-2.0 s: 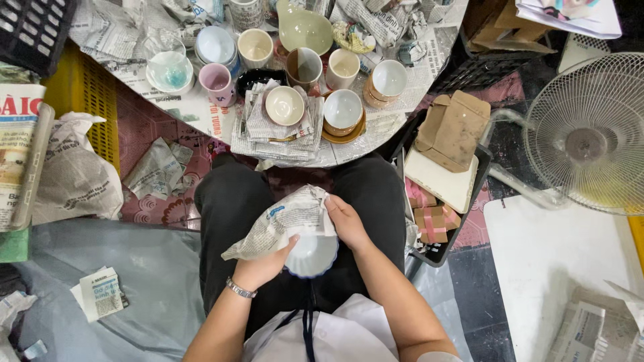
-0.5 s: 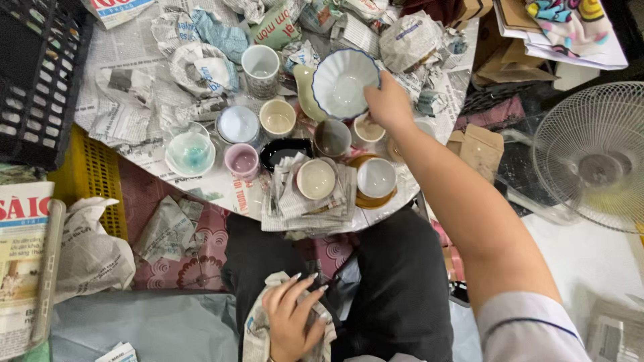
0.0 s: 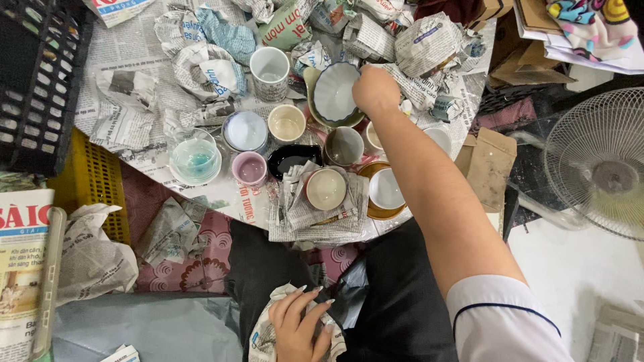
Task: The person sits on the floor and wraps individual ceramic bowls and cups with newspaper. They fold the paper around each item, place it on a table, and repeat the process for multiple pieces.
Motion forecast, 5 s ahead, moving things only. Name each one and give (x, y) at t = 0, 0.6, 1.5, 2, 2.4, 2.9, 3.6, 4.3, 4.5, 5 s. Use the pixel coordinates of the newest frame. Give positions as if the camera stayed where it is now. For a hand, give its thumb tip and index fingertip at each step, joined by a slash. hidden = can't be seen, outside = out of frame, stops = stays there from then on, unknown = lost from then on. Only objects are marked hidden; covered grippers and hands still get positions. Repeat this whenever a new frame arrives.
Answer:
newspaper sheet with blue print: (292, 322) (294, 338) (354, 348) (380, 335) (393, 336) (395, 328) (398, 326) (385, 317) (389, 314) (392, 317)
left hand: (330, 324)/(326, 305) (327, 316)/(322, 295) (328, 336)/(327, 304) (322, 306)/(312, 285) (338, 337)/(299, 321) outside/(432, 330) outside/(393, 329) (348, 329)/(337, 332) (357, 322)/(350, 318) (359, 326)/(352, 301)
right hand: (362, 81)/(364, 75) (359, 111)/(371, 86) (404, 339)/(390, 331) (448, 325)/(445, 314) (468, 309)/(444, 296) (467, 327)/(447, 308) (448, 345)/(441, 339) (441, 312)/(437, 303) (438, 318)/(439, 299) (437, 336)/(433, 322)

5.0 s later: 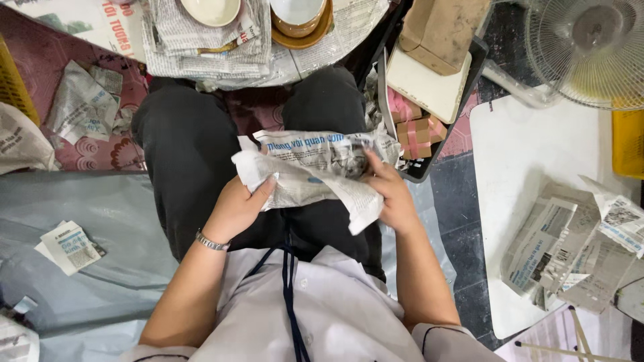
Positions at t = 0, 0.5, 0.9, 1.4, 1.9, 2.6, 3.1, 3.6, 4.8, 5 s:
newspaper sheet with blue print: (314, 176) (325, 176) (324, 177) (306, 181) (314, 179) (315, 178) (317, 175) (324, 168) (349, 184) (352, 156)
left hand: (273, 180)/(271, 158) (274, 179)/(273, 180) (276, 175)/(265, 164) (357, 209)/(356, 166) (354, 211)/(356, 179) (343, 202)/(332, 156) (316, 218)/(283, 152) (293, 204)/(262, 149) (293, 129)/(285, 107) (323, 195)/(319, 173)
right hand: (361, 197)/(360, 184) (384, 164)/(377, 181) (380, 163)/(378, 167) (371, 203)/(373, 186) (364, 168)/(357, 145) (335, 195)/(337, 164) (348, 176)/(378, 146) (354, 175)/(381, 168) (371, 207)/(363, 197) (361, 175)/(356, 166)

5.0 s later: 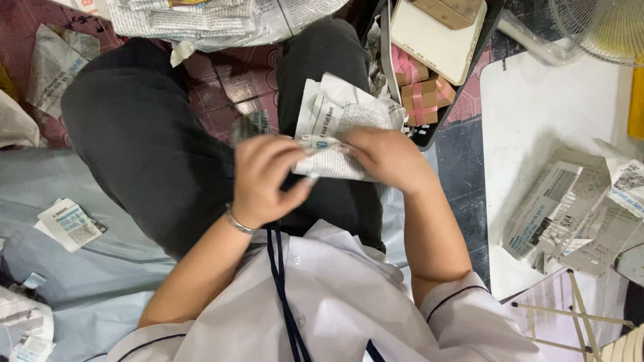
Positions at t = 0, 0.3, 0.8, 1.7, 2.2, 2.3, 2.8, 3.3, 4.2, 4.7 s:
newspaper sheet with blue print: (339, 131) (333, 132) (337, 134) (330, 132) (334, 127) (317, 122) outside outside outside outside
left hand: (307, 174)/(301, 150) (323, 165)/(291, 126) (307, 156)/(298, 129) (346, 173)/(339, 124) (307, 132)/(275, 88) (288, 129)/(286, 98) outside/(155, 7) outside/(144, 2) outside (198, 51)/(199, 59)
right hand: (350, 151)/(346, 141) (354, 135)/(343, 122) (344, 114)/(357, 96) (343, 150)/(358, 118) (353, 142)/(362, 124) (341, 135)/(354, 110) (214, 5)/outside outside (188, 16)/outside (196, 22)/outside

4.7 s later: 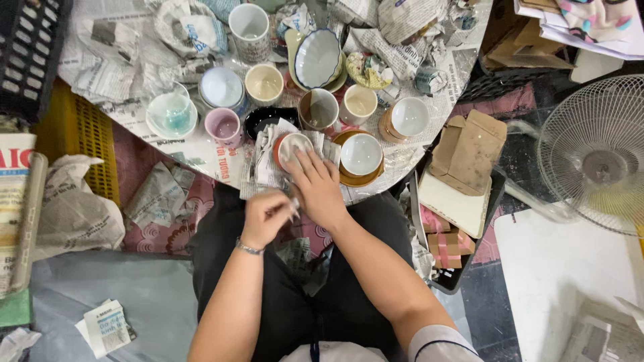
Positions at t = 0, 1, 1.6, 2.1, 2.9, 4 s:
newspaper sheet with blue print: (272, 159) (272, 176) stops
newspaper sheet with green and yellow print: (368, 69) (368, 69) (368, 69) (359, 76) (332, 207) (313, 225)
left hand: (293, 205)/(291, 209) (300, 216)/(291, 220) (303, 243)/(306, 237) (307, 238)/(303, 227) (303, 209)/(323, 216) (285, 224)/(296, 205)
right hand: (294, 187)/(290, 161) (303, 230)/(308, 222) (323, 237)/(325, 231) (352, 99)/(365, 73) (351, 229)/(348, 226) (339, 224)/(339, 205)

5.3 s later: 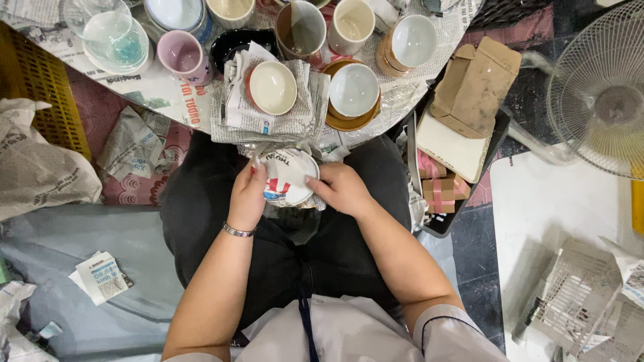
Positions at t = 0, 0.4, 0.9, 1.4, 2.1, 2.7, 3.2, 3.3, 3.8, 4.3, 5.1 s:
newspaper sheet with green and yellow print: (285, 187) (284, 175) (313, 223) (315, 213) (317, 202) (373, 248) (366, 256) (363, 256) (365, 251) stops
small white saucer: (297, 173) (340, 150) (413, 41) (354, 28) (354, 17) hidden hidden hidden hidden hidden hidden
left hand: (261, 166)/(272, 155) (229, 155)/(248, 144) (303, 180)/(301, 187) (311, 180)/(304, 189) (303, 172)/(300, 180) (362, 245)/(376, 239) (339, 247)/(355, 233) (332, 237)/(343, 221) (353, 232)/(374, 215) (330, 212)/(317, 195) (327, 280)/(355, 265)
right hand: (305, 182)/(313, 181) (359, 153)/(349, 155) (434, 50)/(422, 68) (374, 26)/(366, 47) (377, 32)/(388, 38) (388, 225)/(394, 206) (393, 233)/(422, 230) (398, 234)/(419, 233) (398, 242)/(402, 221) (392, 243)/(402, 222) (386, 288)/(390, 270)

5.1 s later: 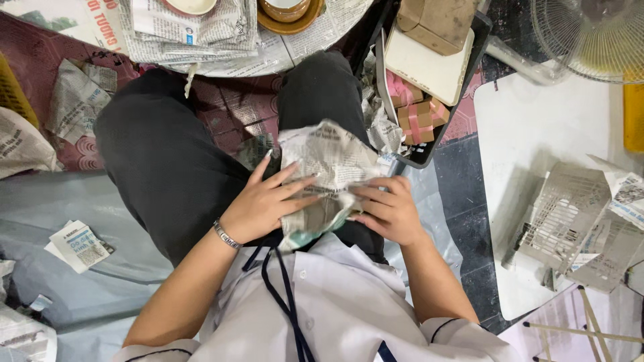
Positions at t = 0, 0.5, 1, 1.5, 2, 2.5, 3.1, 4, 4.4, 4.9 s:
newspaper sheet with green and yellow print: (324, 181) (328, 182) (331, 159) (329, 148) (328, 147) (332, 147) (335, 152) (343, 166) (332, 153) (323, 159)
left hand: (290, 217)/(317, 197) (302, 207)/(299, 199) (293, 160)/(296, 159) (297, 137)/(280, 97) (358, 169)/(359, 134) (357, 177)/(342, 122) (351, 199)/(349, 132) (317, 206)/(338, 196) (306, 163)/(310, 161) (308, 163)/(287, 170)
right hand: (354, 221)/(356, 201) (358, 205)/(358, 197) (365, 167)/(367, 151) (372, 141)/(368, 146) (366, 143)/(377, 137) (371, 162)/(384, 146) (366, 173)/(365, 170) (389, 190)/(379, 165) (360, 169)/(358, 160) (346, 146)/(372, 130)

